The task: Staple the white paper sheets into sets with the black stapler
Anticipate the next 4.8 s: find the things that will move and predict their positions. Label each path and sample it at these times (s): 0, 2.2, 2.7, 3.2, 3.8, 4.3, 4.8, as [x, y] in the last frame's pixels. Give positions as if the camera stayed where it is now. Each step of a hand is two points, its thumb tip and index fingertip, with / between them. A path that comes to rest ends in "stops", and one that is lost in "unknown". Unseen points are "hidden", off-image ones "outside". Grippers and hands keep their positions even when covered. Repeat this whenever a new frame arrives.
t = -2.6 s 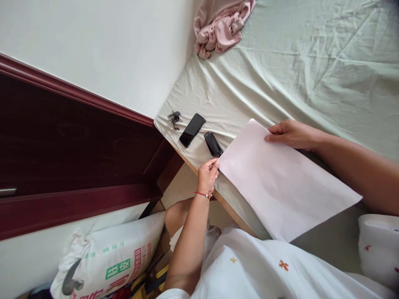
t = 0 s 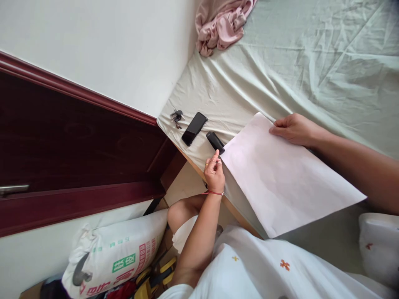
stack of white paper sheets: [282, 175] [272, 168] [275, 170] [272, 168] stops
left hand: [220, 159]/[220, 151] [223, 162]/[219, 169] unknown
right hand: [267, 133]/[275, 138] [261, 139]/[268, 134] [262, 137]/[263, 136] unknown

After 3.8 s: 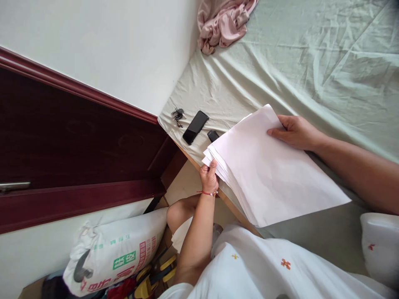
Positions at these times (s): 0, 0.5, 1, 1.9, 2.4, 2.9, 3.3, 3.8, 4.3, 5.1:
stack of white paper sheets: [273, 167] [272, 166] [273, 168] [274, 172] [274, 171] [273, 172] [273, 172] stops
left hand: [215, 160]/[215, 159] [212, 159]/[214, 159] [210, 159]/[213, 158] [212, 159]/[214, 157] [216, 160]/[214, 156] [213, 160]/[213, 157] [216, 160]/[214, 156] [215, 160]/[214, 158] [218, 160]/[215, 156] [224, 162]/[221, 158]

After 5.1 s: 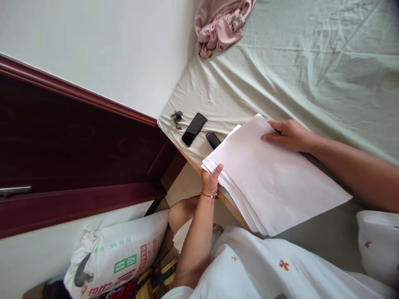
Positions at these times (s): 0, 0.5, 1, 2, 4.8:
stack of white paper sheets: [272, 175] [248, 166] [212, 146] [232, 139] [239, 162]
left hand: [222, 163]/[219, 160] [204, 158]/[201, 156] [181, 163]/[183, 156] [207, 170]/[201, 158] [210, 180]/[211, 171]
right hand: [262, 139]/[266, 138] [260, 145]/[252, 125] [262, 149]/[249, 132] [259, 145]/[260, 144] [272, 158]/[256, 150]

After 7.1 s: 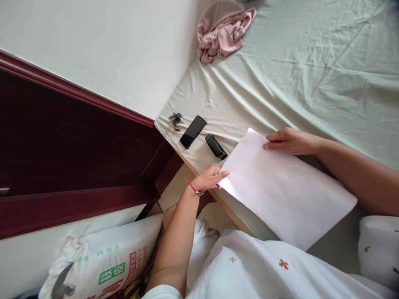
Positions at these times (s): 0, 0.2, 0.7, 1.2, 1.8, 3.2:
stack of white paper sheets: [284, 189] [288, 186] [284, 181] [280, 177] [282, 178] [283, 176]
left hand: [235, 173]/[226, 181] [229, 163]/[222, 167] [224, 158]/[215, 159] [225, 157]/[218, 161] [220, 158]/[218, 148] [214, 165]/[222, 150]
right hand: [263, 151]/[271, 156] [260, 146]/[277, 150] [260, 141]/[275, 146] [264, 137]/[279, 140] [266, 135]/[279, 139] [267, 136]/[282, 138]

